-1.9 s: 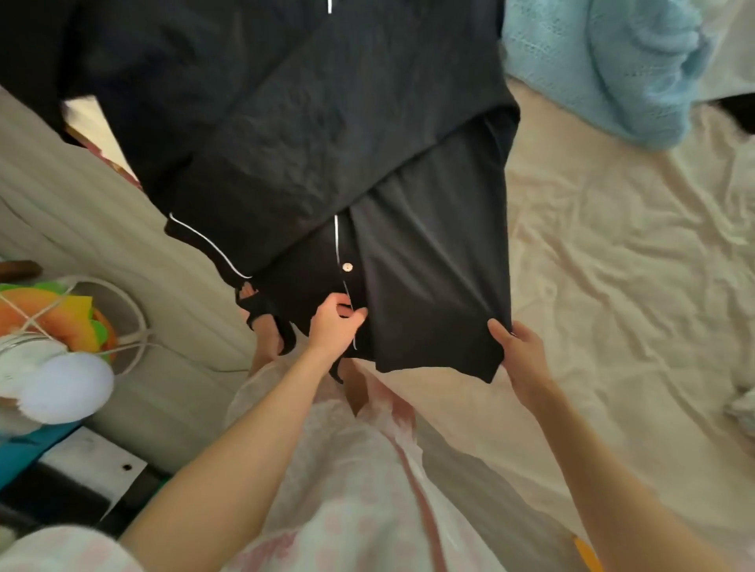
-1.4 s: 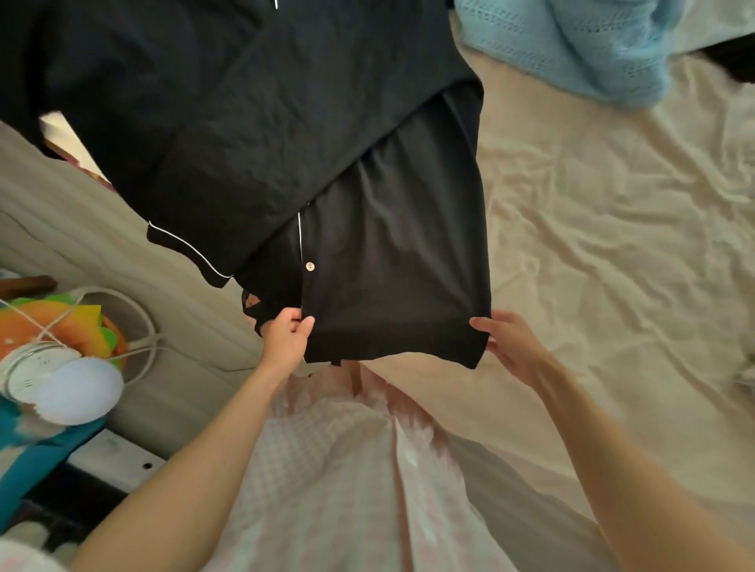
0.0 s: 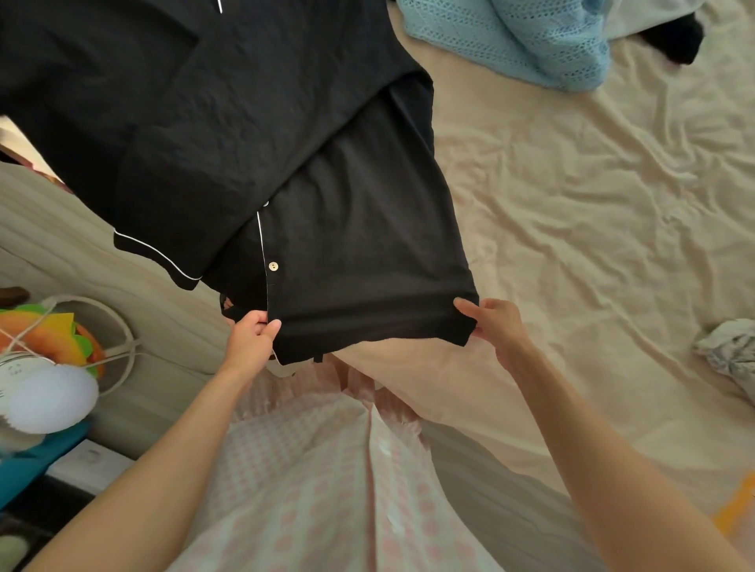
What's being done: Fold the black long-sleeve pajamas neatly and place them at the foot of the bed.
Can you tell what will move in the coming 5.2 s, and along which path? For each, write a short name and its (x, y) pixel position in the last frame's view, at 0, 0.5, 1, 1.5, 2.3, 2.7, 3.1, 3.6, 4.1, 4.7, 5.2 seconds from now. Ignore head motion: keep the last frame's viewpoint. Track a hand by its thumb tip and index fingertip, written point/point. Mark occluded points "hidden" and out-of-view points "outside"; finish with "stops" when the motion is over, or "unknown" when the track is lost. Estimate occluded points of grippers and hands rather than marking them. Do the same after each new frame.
black pajama shirt with white piping: (242, 118) (245, 118) (248, 126) (240, 126) (228, 93) (208, 79) (201, 84) (196, 86) (256, 128) (259, 136) (255, 123)
left hand: (274, 320)/(275, 319) (272, 321)/(271, 315) (278, 322)/(279, 319) (260, 321)/(257, 307) outside outside outside (107, 63)/(118, 32) (207, 229)/(171, 190) (274, 259)/(261, 258) (245, 263)/(243, 254)
right hand: (454, 300)/(467, 316) (452, 333)/(447, 331) (460, 331)/(479, 344) (476, 301)/(492, 291) (130, 150)/(135, 102) (67, 129)/(71, 80) (61, 111)/(78, 83) (193, 113)/(183, 130) (275, 195)/(272, 197) (350, 257)/(361, 255) (434, 222)/(464, 218)

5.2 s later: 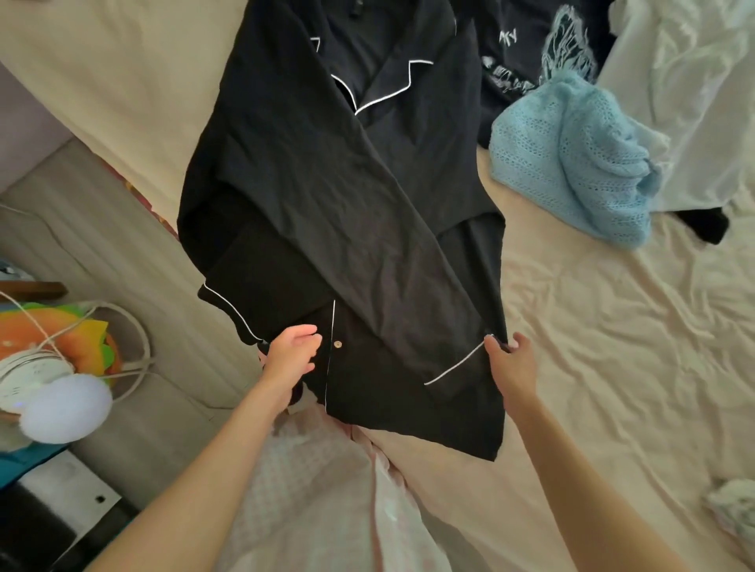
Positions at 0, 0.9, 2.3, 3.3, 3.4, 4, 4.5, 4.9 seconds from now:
black pajama shirt with white piping: (348, 212) (354, 190) (346, 193) (339, 224) (337, 228) (339, 262) (333, 328) (333, 251)
left hand: (315, 334)/(311, 323) (215, 177)/(226, 188) (204, 236)/(203, 228) (200, 427)/(197, 415) (189, 430)/(188, 424) (147, 482)/(156, 471) (86, 496)/(109, 469) (34, 235)/(79, 229)
right hand: (488, 334)/(511, 333) (270, 0)/outside (259, 196)/(266, 162) (469, 406)/(475, 404) (465, 425)/(472, 419) (495, 474)/(493, 459) (534, 518)/(525, 508) (612, 298)/(597, 298)

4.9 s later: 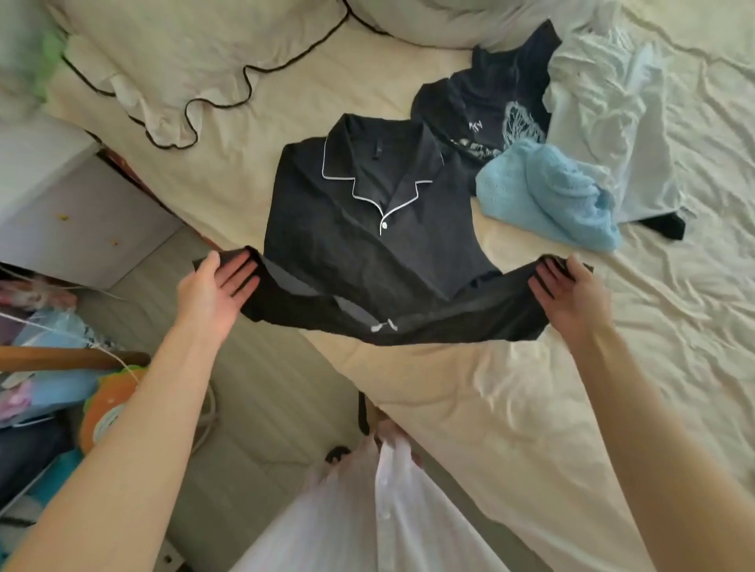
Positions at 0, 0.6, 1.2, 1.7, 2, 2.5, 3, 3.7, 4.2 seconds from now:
black pajama shirt with white piping: (377, 259) (383, 183) (381, 199) (384, 212) (383, 213) (419, 173) (445, 205) (446, 212) (449, 278)
left hand: (218, 253)/(235, 253) (277, 138)/(273, 139) (261, 245)/(279, 255) (253, 274)/(266, 276) (267, 262)/(279, 272) (365, 163)/(358, 162) (412, 286)/(421, 248) (391, 295)/(407, 269) (397, 324)/(410, 323)
right hand: (567, 256)/(557, 258) (494, 130)/(496, 137) (493, 256)/(478, 264) (509, 273)/(505, 280) (440, 277)/(452, 256) (437, 226)/(422, 236) (494, 249)/(494, 258) (504, 279)/(504, 281) (521, 345)/(522, 348)

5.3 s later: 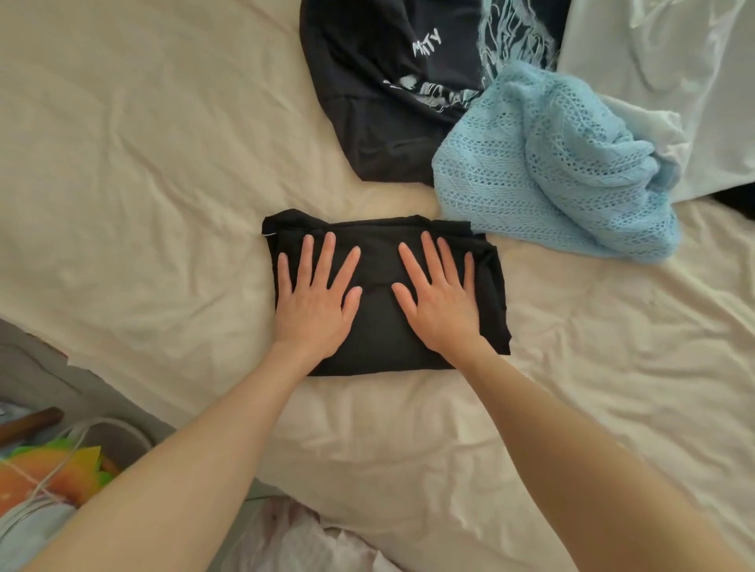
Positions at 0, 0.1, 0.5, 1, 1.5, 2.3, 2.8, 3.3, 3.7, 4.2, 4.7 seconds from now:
black pajama shirt with white piping: (383, 295) (383, 295) (384, 300) (380, 297) (381, 314) outside outside outside outside outside outside
left hand: (354, 286)/(348, 242) (348, 281)/(344, 238) (309, 293)/(274, 247) (310, 291)/(277, 244) (286, 303)/(270, 251) unknown
right hand: (396, 283)/(405, 242) (398, 281)/(405, 241) (469, 287)/(501, 256) (461, 292)/(502, 240) (485, 308)/(499, 268) outside unknown

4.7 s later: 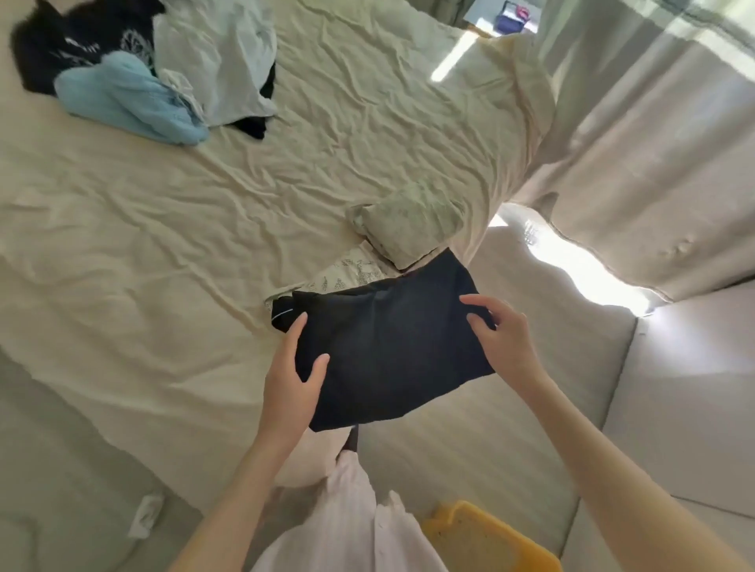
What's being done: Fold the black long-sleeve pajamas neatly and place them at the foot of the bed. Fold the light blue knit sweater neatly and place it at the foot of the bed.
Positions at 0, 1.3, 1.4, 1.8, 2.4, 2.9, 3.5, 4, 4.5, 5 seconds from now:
black pajama shirt with white piping: (387, 348) (335, 294) stops
light blue knit sweater: (130, 99) (130, 99) (130, 99) (130, 99) (130, 99) (130, 99) (130, 99) (130, 99) (130, 99) (109, 90)
left hand: (324, 353)/(304, 310) (282, 343)/(255, 328) (256, 369)/(227, 352) outside outside outside outside outside outside outside
right hand: (469, 315)/(456, 299) (347, 291)/(340, 265) (328, 305)/(318, 275) (147, 438)/(131, 397) outside outside outside outside (32, 74)/(52, 58) (82, 81)/(92, 83)

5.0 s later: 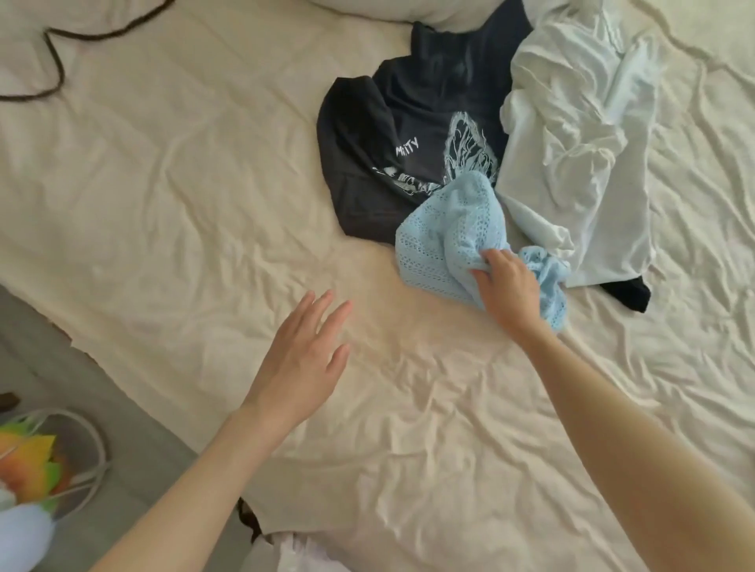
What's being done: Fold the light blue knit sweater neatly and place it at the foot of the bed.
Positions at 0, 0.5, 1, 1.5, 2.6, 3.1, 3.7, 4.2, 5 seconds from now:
light blue knit sweater: (466, 242) (330, 379) outside hidden hidden hidden hidden hidden outside
left hand: (349, 335)/(351, 289) (352, 521)/(336, 376) unknown
right hand: (481, 269)/(484, 262) (391, 336)/(395, 347) unknown

